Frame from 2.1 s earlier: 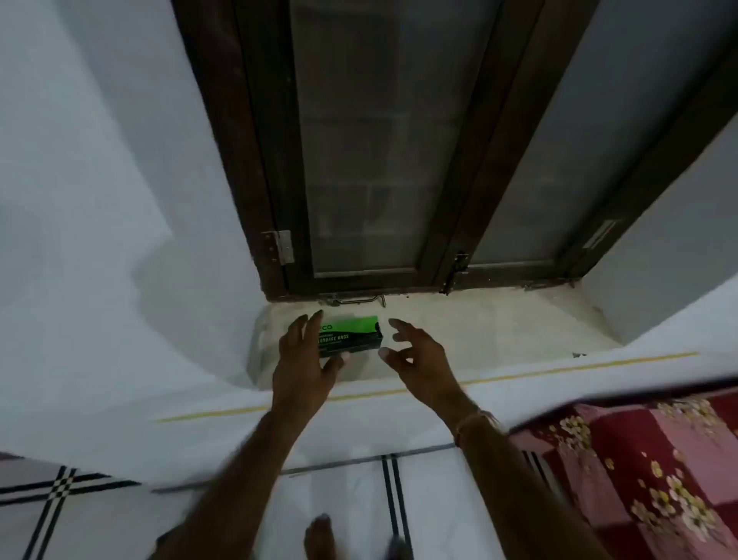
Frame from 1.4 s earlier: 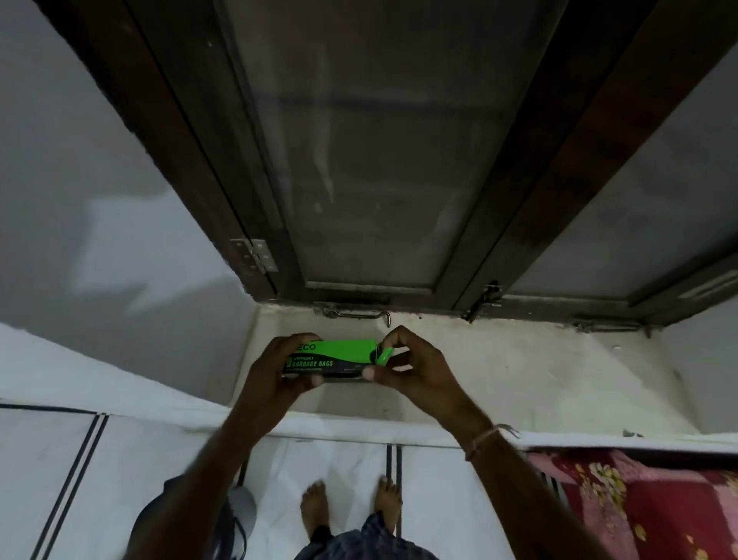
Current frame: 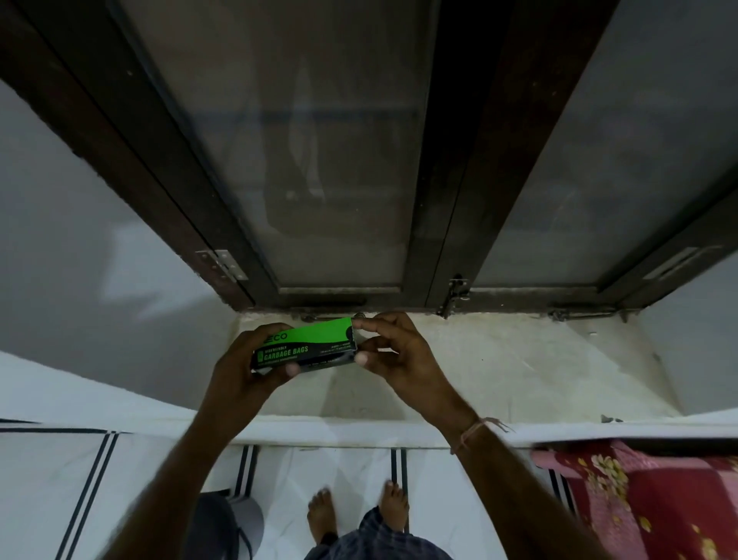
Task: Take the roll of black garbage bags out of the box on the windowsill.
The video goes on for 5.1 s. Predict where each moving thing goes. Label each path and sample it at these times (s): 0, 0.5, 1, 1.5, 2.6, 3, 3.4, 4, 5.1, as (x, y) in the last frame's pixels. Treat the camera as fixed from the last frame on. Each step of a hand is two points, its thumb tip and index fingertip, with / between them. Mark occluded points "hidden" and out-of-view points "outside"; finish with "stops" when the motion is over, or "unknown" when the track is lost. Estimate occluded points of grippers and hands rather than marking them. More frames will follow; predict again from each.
green and black garbage bag box: (304, 348) (305, 347) (302, 349) (301, 354) (284, 341) (287, 339) (283, 336) (288, 337) (297, 359)
roll of black garbage bags: hidden hidden hidden hidden hidden hidden hidden (360, 333) (321, 389)
left hand: (299, 367)/(291, 329) (303, 366)/(289, 330) (294, 369)/(286, 330) (296, 380)/(290, 338) (272, 365)/(279, 327) (273, 367)/(278, 323) (279, 365)/(279, 323) (275, 365)/(281, 320) (303, 359)/(325, 348)
right hand: (356, 354)/(355, 325) (359, 357)/(362, 332) (361, 360)/(361, 326) (355, 356)/(358, 342) (331, 345)/(337, 326) (332, 339)/(333, 338) (336, 338)/(341, 341) (352, 333)/(363, 313) (327, 383)/(344, 371)

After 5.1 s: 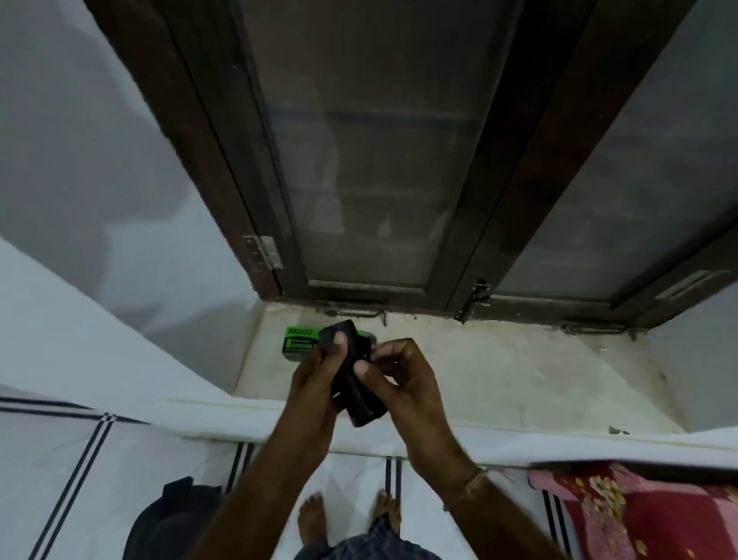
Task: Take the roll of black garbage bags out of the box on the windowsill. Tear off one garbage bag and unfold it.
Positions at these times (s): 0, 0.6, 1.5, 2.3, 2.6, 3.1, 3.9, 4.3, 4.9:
roll of black garbage bags: (353, 373) (284, 429) (203, 503) (246, 486) (258, 479) (263, 474) (281, 495) (268, 503) (274, 499)
left hand: (339, 343)/(356, 337) (259, 391)/(290, 381) (208, 466)/(249, 457) (259, 444)/(294, 434) (265, 440)/(300, 425) (277, 434)/(307, 420) (291, 462)/(320, 441) (281, 454)/(318, 442) (280, 454)/(314, 441)
right hand: (361, 367)/(375, 359) (319, 391)/(310, 406) (301, 432)/(277, 432) (297, 433)/(295, 437) (344, 417)/(325, 423) (347, 417)/(340, 427) (345, 420)/(324, 441) (353, 437)/(347, 449) (346, 441)/(340, 448)

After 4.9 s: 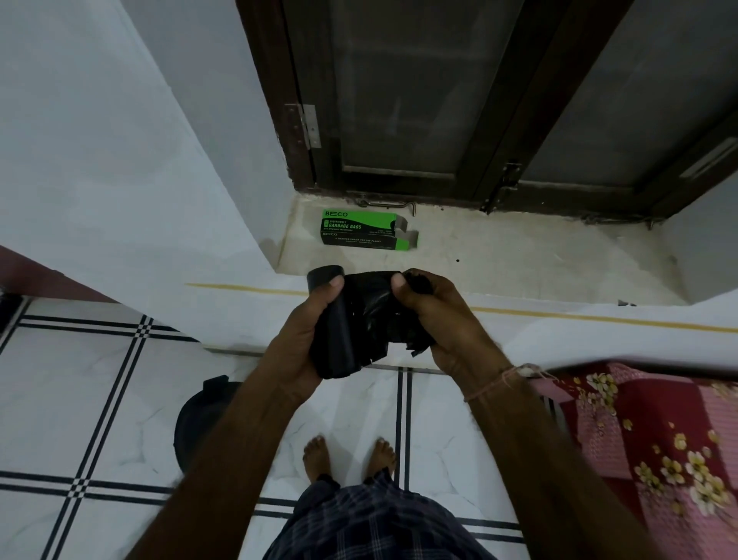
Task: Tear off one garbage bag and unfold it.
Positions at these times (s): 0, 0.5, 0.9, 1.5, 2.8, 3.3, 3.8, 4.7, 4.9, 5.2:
green and black garbage bag box: (360, 229) (360, 229) (360, 229) (360, 229) (360, 229) (362, 232) (367, 223) (384, 231) (379, 230) (374, 226)
roll of black garbage bags: (332, 323) (342, 324) (347, 326) (326, 310) (395, 240) (443, 231) (440, 236) (441, 231) (432, 226) (419, 217)
single black garbage bag: hidden hidden (398, 326) (400, 324) (432, 300) (472, 280) (487, 275) (477, 272) (469, 264) (454, 242)
left hand: (340, 277)/(363, 284) (345, 280)/(367, 283) (347, 281)/(375, 293) (325, 263)/(347, 280) (390, 227)/(390, 223) (357, 252)/(348, 218) (356, 240)/(361, 205) (373, 246)/(374, 212) (372, 246)/(367, 214) (373, 246)/(361, 213)
right hand: (392, 279)/(385, 291) (368, 290)/(367, 296) (374, 286)/(364, 298) (398, 270)/(386, 290) (417, 244)/(403, 237) (455, 231)/(444, 232) (455, 226)/(445, 244) (444, 233)/(438, 220) (451, 229)/(449, 228) (430, 233)/(435, 217)

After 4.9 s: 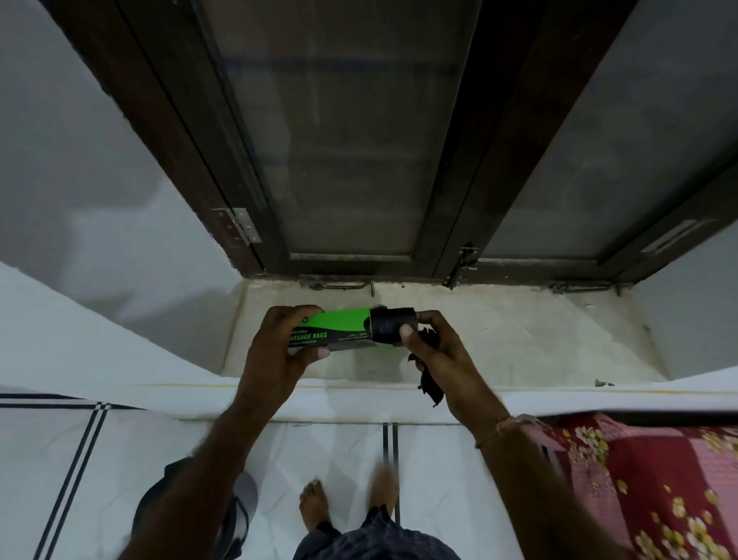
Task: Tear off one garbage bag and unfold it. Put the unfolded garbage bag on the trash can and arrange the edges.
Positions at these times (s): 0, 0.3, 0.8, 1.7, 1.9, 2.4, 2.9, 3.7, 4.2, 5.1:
green and black garbage bag box: (330, 329) (323, 328) (306, 327) stops
roll of black garbage bags: (386, 326) (372, 316) hidden hidden hidden hidden hidden hidden hidden hidden
single black garbage bag: (429, 368) (411, 343) (399, 342) (391, 338) (388, 336) (381, 334) (370, 347) (322, 443) outside outside
left hand: (323, 350)/(315, 313) (323, 352)/(308, 313) (305, 351)/(291, 314) (302, 352)/(292, 314) (301, 352)/(291, 312) (303, 349)/(299, 309) (309, 347)/(301, 310) (316, 414)/(309, 403) outside outside
right hand: (406, 331)/(406, 325) (384, 335)/(389, 313) (365, 349)/(381, 302) (355, 334)/(379, 298) (359, 328)/(366, 298) (361, 328)/(358, 306) (348, 345)/(352, 320) (321, 377)/(286, 390) outside outside

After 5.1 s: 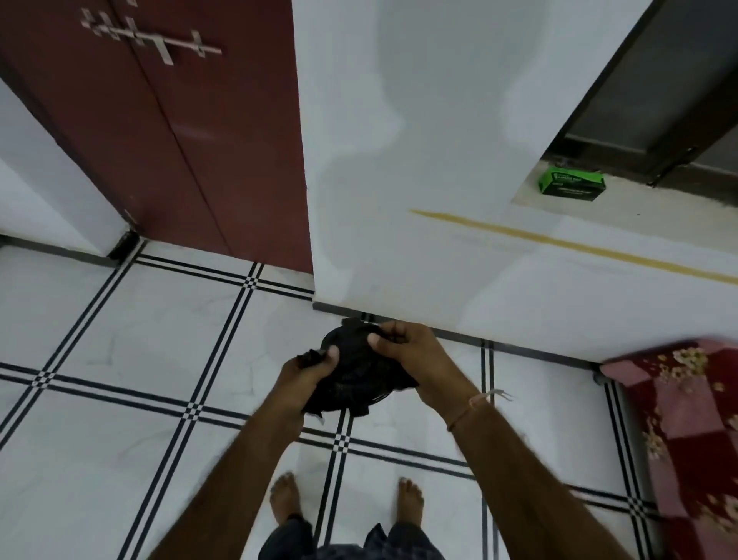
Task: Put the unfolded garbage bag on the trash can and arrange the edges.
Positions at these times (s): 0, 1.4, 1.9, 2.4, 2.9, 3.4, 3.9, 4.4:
single black garbage bag: (355, 375) (322, 367) (346, 372) (346, 372) (348, 345) (340, 369) (351, 371) (354, 355)
left hand: (338, 344)/(345, 351) (314, 293)/(329, 316) (337, 317)/(345, 316) (339, 318)/(332, 315) (342, 313)/(355, 310) (344, 307)/(357, 316) (355, 324)/(358, 312) (354, 324)/(362, 330)
right hand: (370, 339)/(367, 340) (345, 330)/(341, 336) (357, 321)/(348, 339) (357, 324)/(353, 326) (360, 332)/(351, 323) (359, 325)/(353, 328) (368, 321)/(358, 314) (361, 330)/(358, 326)

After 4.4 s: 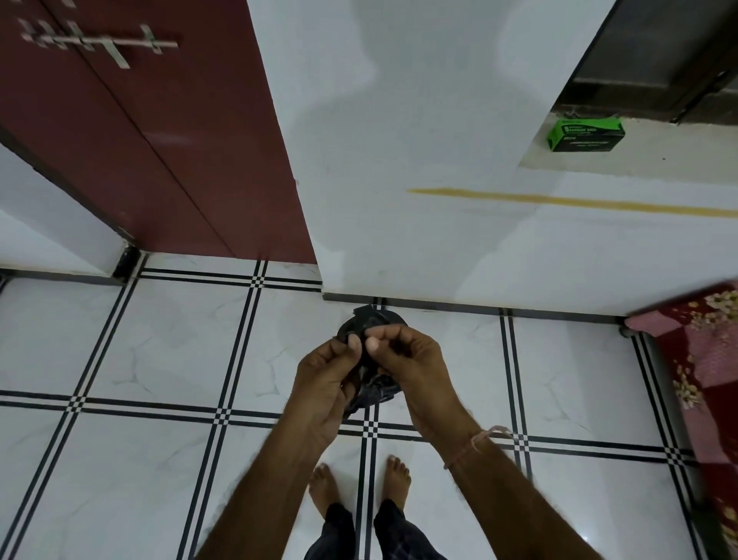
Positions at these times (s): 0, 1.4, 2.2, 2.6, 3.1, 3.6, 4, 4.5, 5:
single black garbage bag: (367, 373) (358, 352) (380, 353) (393, 344) (373, 342) (350, 345) (360, 363) (371, 361) (371, 368)
left hand: (362, 341)/(372, 345) (288, 303)/(322, 318) (366, 314)/(381, 324) (348, 324)/(361, 333) (331, 323)/(351, 328) (293, 352)/(306, 340) (280, 340)/(301, 338) (266, 361)/(280, 351) (305, 357)/(313, 341)
right hand: (371, 345)/(367, 340) (409, 277)/(403, 301) (387, 302)/(397, 323) (404, 320)/(405, 342) (418, 316)/(394, 333) (439, 316)/(436, 324) (409, 337)/(404, 356) (468, 305)/(454, 309) (409, 340)/(405, 360)

